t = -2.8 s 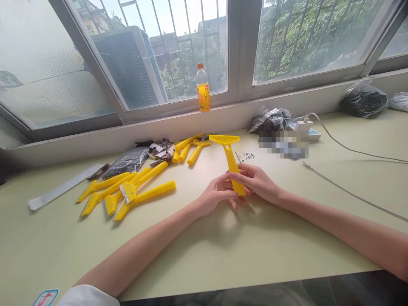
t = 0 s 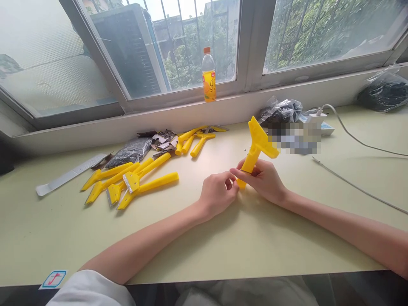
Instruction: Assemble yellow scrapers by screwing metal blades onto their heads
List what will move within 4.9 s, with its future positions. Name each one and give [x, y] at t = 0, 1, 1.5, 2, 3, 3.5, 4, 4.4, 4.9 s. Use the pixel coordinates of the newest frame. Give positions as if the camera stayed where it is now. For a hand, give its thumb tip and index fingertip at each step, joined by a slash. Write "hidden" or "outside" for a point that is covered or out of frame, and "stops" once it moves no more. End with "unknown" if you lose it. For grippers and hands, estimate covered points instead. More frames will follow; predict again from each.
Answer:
yellow scraper body: [252, 156] [254, 153] [252, 154] [258, 151] [248, 154] [244, 156] [243, 157] [247, 156] [254, 151]
thin metal screwdriver: hidden hidden [262, 155] [266, 152] [254, 156] [249, 158] [248, 156] [254, 154] [261, 151]
left hand: [235, 184]/[236, 188] [242, 188]/[241, 187] [241, 194]/[240, 192] [244, 187]/[245, 182] [239, 190]/[243, 188] [236, 192]/[239, 194] [237, 191]/[234, 196] [234, 191]/[235, 192] [242, 188]/[239, 185]
right hand: [234, 172]/[239, 173] [237, 166]/[243, 170] [237, 169]/[242, 173] [242, 162]/[245, 166] [235, 163]/[245, 171] [233, 165]/[246, 174] [233, 166]/[246, 175] [234, 163]/[246, 173] [241, 156]/[246, 167]

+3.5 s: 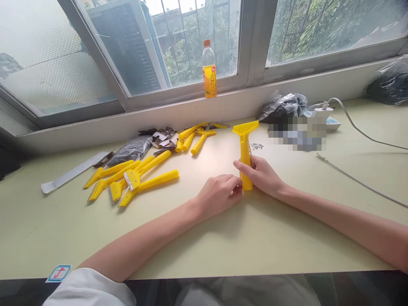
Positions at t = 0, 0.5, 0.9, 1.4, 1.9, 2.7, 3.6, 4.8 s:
yellow scraper body: [245, 152] [244, 153] [248, 152] [256, 148] [258, 147] [264, 146] [284, 156] [286, 156]
thin metal screwdriver: [251, 155] [249, 152] [255, 150] [263, 148] [267, 147] [269, 153] [279, 168] [284, 168]
left hand: [237, 190]/[239, 191] [237, 188]/[234, 193] [235, 188]/[236, 189] [243, 185]/[240, 182] [249, 184]/[241, 177] [247, 179]/[240, 179] [241, 175]/[236, 174] [240, 177]/[237, 174]
right hand: [234, 162]/[247, 171] [233, 163]/[247, 172] [235, 160]/[247, 170] [242, 153]/[247, 164] [244, 154]/[246, 162] [241, 159]/[245, 162] [241, 162]/[250, 164] [244, 162]/[251, 164]

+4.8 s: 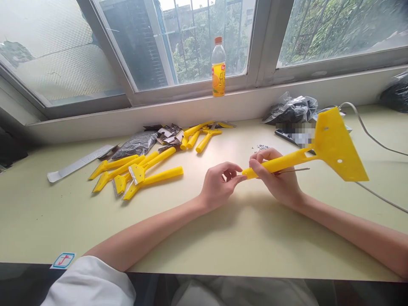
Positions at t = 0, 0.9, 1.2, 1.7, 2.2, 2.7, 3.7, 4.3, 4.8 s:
yellow scraper body: [296, 158] [296, 154] [295, 170] [291, 192] [297, 207] [294, 200] [306, 176] [299, 178] [296, 177]
thin metal screwdriver: [293, 170] [293, 165] [288, 185] [282, 204] [288, 220] [288, 214] [305, 191] [292, 191] [289, 190]
left hand: [246, 177]/[243, 174] [243, 179]/[243, 180] [245, 176]/[244, 175] [242, 179]/[242, 179] [248, 184]/[240, 183] [249, 180]/[240, 182] [244, 180]/[244, 177] [240, 182]/[240, 180] [238, 183]/[238, 181]
right hand: [251, 162]/[258, 165] [251, 162]/[256, 165] [247, 170]/[257, 170] [246, 179]/[252, 179] [245, 185]/[249, 186] [246, 184]/[247, 184] [253, 171]/[257, 174] [247, 174]/[252, 176] [246, 173]/[251, 178]

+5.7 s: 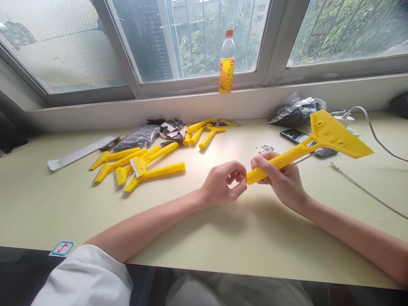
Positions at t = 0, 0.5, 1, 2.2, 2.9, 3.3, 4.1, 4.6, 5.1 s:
yellow scraper body: [298, 151] [302, 150] [300, 152] [290, 153] [298, 151] [297, 151] [286, 149] [279, 152] [277, 150]
thin metal screwdriver: [303, 159] [306, 158] [305, 159] [297, 159] [302, 159] [299, 159] [296, 152] [290, 154] [285, 152]
left hand: [244, 182]/[244, 178] [250, 181]/[249, 177] [250, 180]/[248, 180] [249, 183]/[249, 183] [251, 179]/[248, 179] [250, 178]/[249, 178] [250, 179]/[250, 182] [255, 184]/[259, 186] [250, 180]/[249, 184]

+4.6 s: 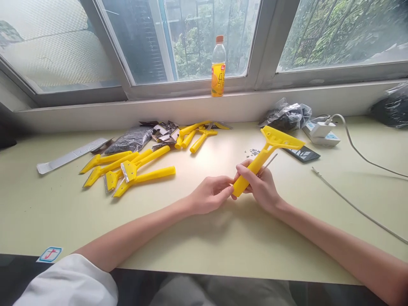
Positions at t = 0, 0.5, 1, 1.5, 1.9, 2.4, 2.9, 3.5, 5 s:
yellow scraper body: [260, 160] [258, 158] [253, 157] [249, 157] [249, 155] [251, 153] [253, 154] [252, 155] [250, 158]
thin metal screwdriver: [270, 162] [265, 160] [261, 158] [261, 155] [261, 154] [261, 160] [265, 156] [262, 157] [263, 160]
left hand: [237, 189]/[243, 191] [234, 186]/[234, 188] [236, 192]/[234, 190] [236, 190]/[237, 191] [232, 187]/[235, 185] [229, 186]/[232, 184] [235, 184]/[237, 183] [241, 190]/[241, 191] [241, 193]/[241, 194]
right hand: [238, 165]/[241, 174] [236, 165]/[238, 175] [233, 167]/[236, 172] [234, 164]/[236, 173] [232, 163]/[234, 169] [231, 165]/[234, 167] [235, 162]/[237, 166] [239, 161]/[242, 173] [238, 163]/[242, 176]

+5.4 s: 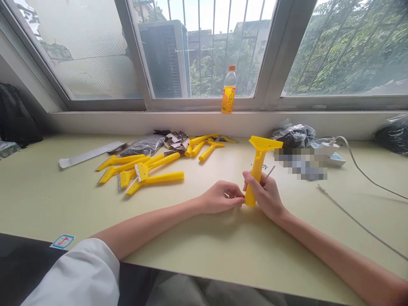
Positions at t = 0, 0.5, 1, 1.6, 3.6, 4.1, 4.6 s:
yellow scraper body: [258, 167] [258, 167] [258, 168] [248, 174] [247, 181] [247, 180] [244, 193]
thin metal screwdriver: [270, 173] [271, 173] [271, 172] [261, 173] [243, 166] [244, 165] [237, 178]
metal scraper blade: hidden hidden hidden hidden [229, 142] [223, 136] [220, 166]
left hand: [247, 201]/[244, 203] [248, 201]/[245, 203] [247, 202]/[244, 203] [247, 204]/[244, 207] [233, 146]/[225, 140] [226, 133]/[225, 136] [216, 171]/[214, 176]
right hand: [245, 172]/[248, 186] [245, 172]/[248, 186] [245, 172]/[248, 186] [239, 176]/[244, 186] [239, 173]/[246, 183] [241, 172]/[241, 181] [235, 185]/[237, 194]

